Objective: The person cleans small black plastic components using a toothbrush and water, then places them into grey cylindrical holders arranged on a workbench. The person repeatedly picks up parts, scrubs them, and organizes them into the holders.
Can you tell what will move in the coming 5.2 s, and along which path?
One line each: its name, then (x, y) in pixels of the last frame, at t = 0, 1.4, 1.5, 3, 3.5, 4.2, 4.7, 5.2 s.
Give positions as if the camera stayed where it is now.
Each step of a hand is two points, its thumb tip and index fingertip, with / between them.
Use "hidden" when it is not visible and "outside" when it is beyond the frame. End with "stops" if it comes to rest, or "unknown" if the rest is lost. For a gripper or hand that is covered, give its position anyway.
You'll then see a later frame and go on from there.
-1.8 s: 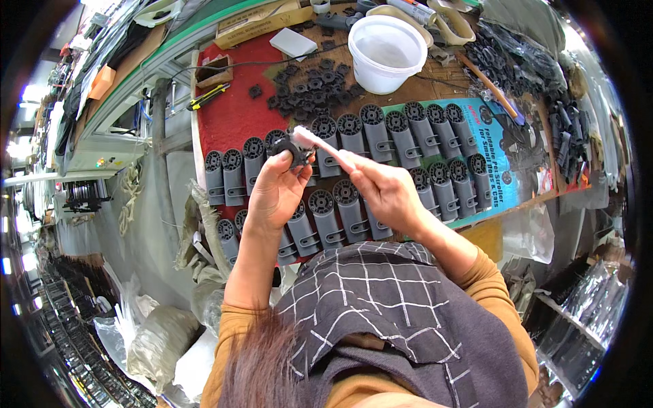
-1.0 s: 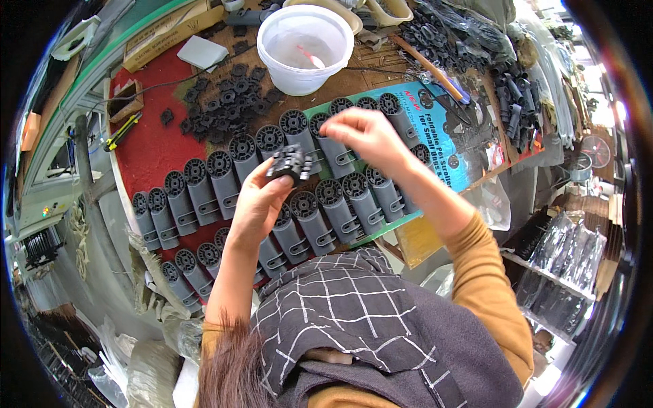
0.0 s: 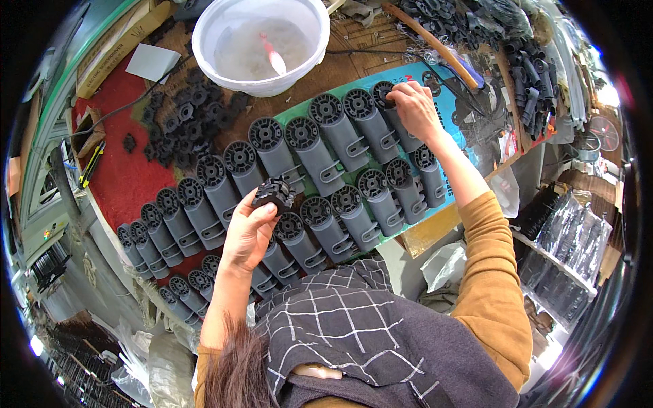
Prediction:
stack of black plastic discs: (274, 195) (267, 182) (267, 182) (258, 179) (255, 177) (250, 184) (248, 183) (241, 188)
left hand: (271, 208)/(271, 188) (266, 192)/(267, 171) (266, 192)/(267, 171) (260, 186)/(259, 164) (255, 183)/(255, 161) (250, 187)/(249, 169) (249, 185)/(247, 166) (242, 192)/(240, 170)
right hand: (398, 103)/(389, 97) (379, 116)/(363, 103) (381, 118)/(365, 105) (337, 111)/(342, 110) (341, 125)/(329, 114) (319, 136)/(316, 130) (329, 145)/(310, 133) (321, 149)/(305, 132)

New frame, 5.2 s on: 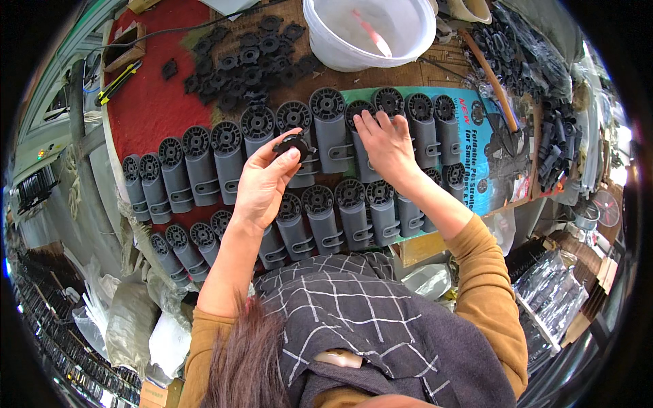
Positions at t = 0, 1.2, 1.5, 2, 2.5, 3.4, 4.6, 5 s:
stack of black plastic discs: (293, 147) (277, 148) (277, 144) hidden hidden hidden hidden hidden
left hand: (295, 151)/(295, 129) (283, 149)/(281, 130) (283, 146)/(281, 126) (258, 148)/(252, 130) (255, 133)/(245, 116) (254, 132)/(245, 107) (114, 60)/(112, 68) (191, 101)/(187, 94)
right hand: (371, 136)/(361, 116) (336, 116)/(335, 101) (326, 120)/(327, 105) (302, 119)/(302, 110) (303, 128)/(300, 112) (328, 124)/(329, 107) (249, 119)/(239, 86) (299, 95)/(301, 86)

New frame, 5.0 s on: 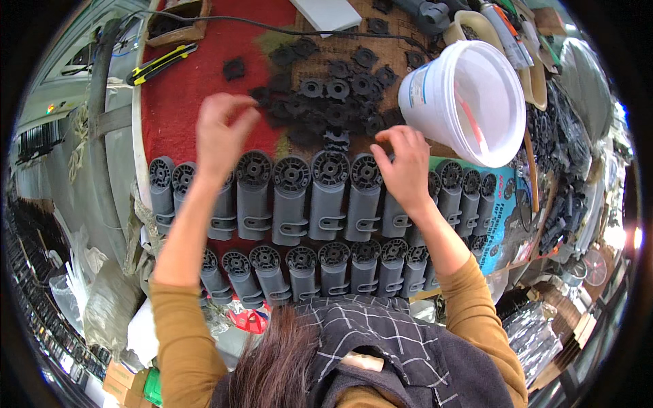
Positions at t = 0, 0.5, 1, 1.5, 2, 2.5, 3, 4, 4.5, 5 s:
stack of black plastic discs: hidden (336, 135) (353, 139) (366, 141) (366, 147) (355, 180) (354, 262) (338, 308) (336, 306) (335, 311)
left hand: (251, 115)/(249, 105) (288, 148)/(285, 120) (321, 127)/(298, 103) (334, 132)/(326, 106) (340, 132)/(326, 108) (338, 159)/(355, 152) (319, 213)/(371, 220) (323, 278)/(355, 266) (319, 281)/(351, 267) (310, 285)/(348, 272)
right hand: (375, 148)/(380, 139) (340, 147)/(336, 129) (353, 147)/(356, 129) (365, 148)/(370, 131) (362, 155)/(369, 136) (341, 210)/(391, 154) (351, 274)/(363, 257) (337, 311)/(351, 307) (348, 306)/(351, 307) (344, 311)/(345, 313)

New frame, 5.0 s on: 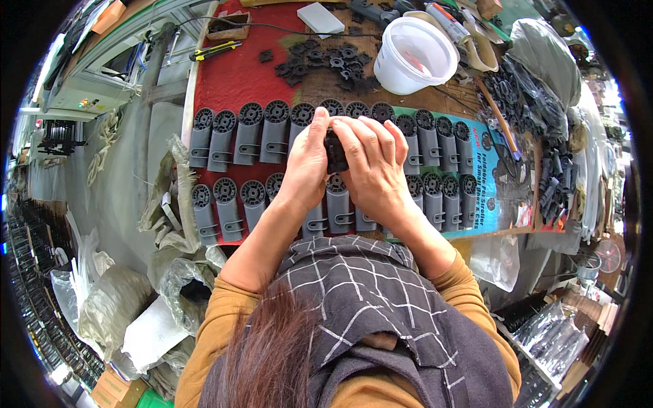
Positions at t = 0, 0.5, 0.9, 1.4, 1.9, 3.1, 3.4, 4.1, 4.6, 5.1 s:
pink toothbrush: (416, 62) (416, 62) (416, 62) (416, 62) (416, 62) (429, 66) (398, 117) (377, 110) (369, 114) (366, 112)
stack of black plastic discs: (335, 151) (341, 152) (338, 155) (337, 149) (353, 153) (343, 109) (360, 97) (358, 108) (339, 91) (345, 97)
left hand: (315, 108)/(342, 121) (324, 109)/(345, 121) (324, 110)/(346, 121) (311, 109)/(344, 126) (351, 181)/(349, 133) (345, 122)/(336, 95) (365, 112)/(356, 82) (359, 117)/(352, 86) (316, 81)/(338, 85) (316, 89)/(340, 91)
right hand: (344, 168)/(339, 122) (348, 166)/(343, 121) (345, 164)/(343, 116) (344, 173)/(354, 120) (358, 174)/(360, 132) (448, 79)/(440, 74) (423, 148)/(416, 122) (407, 158)/(406, 126) (395, 160)/(398, 130) (394, 160)/(395, 129)

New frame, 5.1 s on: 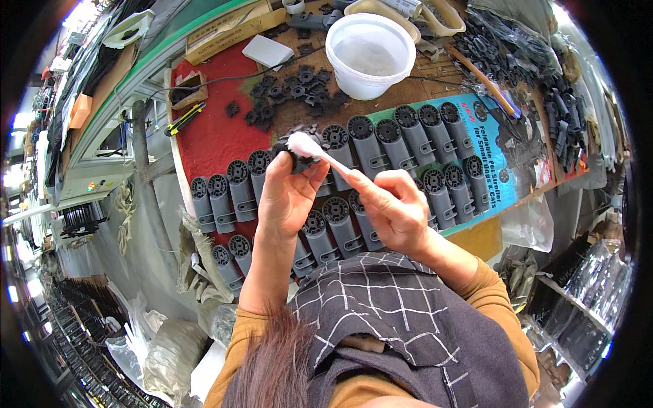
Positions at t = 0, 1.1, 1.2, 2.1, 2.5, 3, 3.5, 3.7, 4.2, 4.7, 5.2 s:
pink toothbrush: (324, 156) (315, 158) (325, 151) (316, 166) (364, 108) (372, 68) stops
stack of black plastic discs: (299, 149) (292, 156) (290, 157) (286, 144) (267, 154) (306, 179) (295, 176) (292, 175) (293, 172) (271, 177) (267, 181)
left hand: (267, 155)/(293, 143) (261, 162)/(292, 149) (263, 159)/(293, 146) (258, 147)/(294, 141) (251, 161)/(272, 150) (307, 193)/(309, 162) (296, 187)/(295, 169) (293, 184)/(292, 168) (291, 179)/(292, 167) (272, 183)/(269, 175) (267, 187)/(266, 180)
right hand: (367, 196)/(351, 173) (351, 190)/(338, 165) (356, 183)/(347, 154) (357, 187)/(337, 165) (392, 142)/(381, 121) (323, 168)/(325, 167) (348, 134)/(352, 135) (347, 142)/(350, 135) (309, 161)/(312, 158) (315, 143)/(323, 146) (312, 149)/(320, 144)

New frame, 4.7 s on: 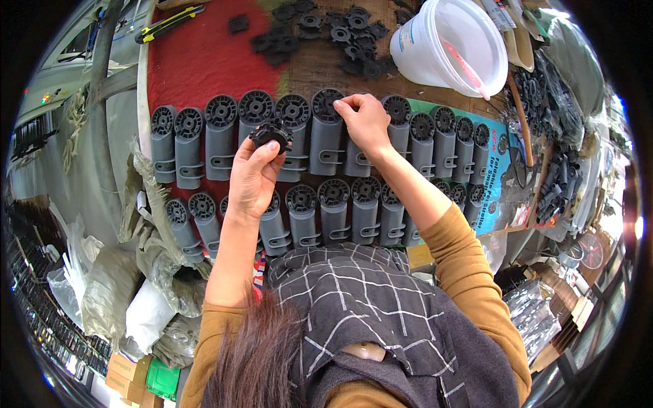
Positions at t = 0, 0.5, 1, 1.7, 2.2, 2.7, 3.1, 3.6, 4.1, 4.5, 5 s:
stack of black plastic discs: (271, 136) (265, 140) (263, 147) (243, 164) (234, 166) (233, 165) (201, 192) (187, 197) (185, 183) stops
left hand: (272, 145)/(269, 132) (263, 149)/(263, 138) (266, 158)/(265, 138) (242, 176)/(233, 167) (233, 176)/(226, 169) (232, 175)/(227, 166) (201, 199)/(199, 179) (184, 204)/(184, 184) (186, 191)/(184, 172) (190, 186)/(187, 167) (187, 182)/(184, 168)
right hand: (335, 104)/(340, 108) (326, 108)/(338, 106) (329, 112)/(332, 96) (296, 115)/(300, 109) (299, 115)/(302, 101) (251, 163)/(252, 155) (270, 109)/(271, 103) (269, 110)/(270, 93) (267, 111)/(274, 100) (247, 121)/(253, 107) (233, 120)/(240, 114)

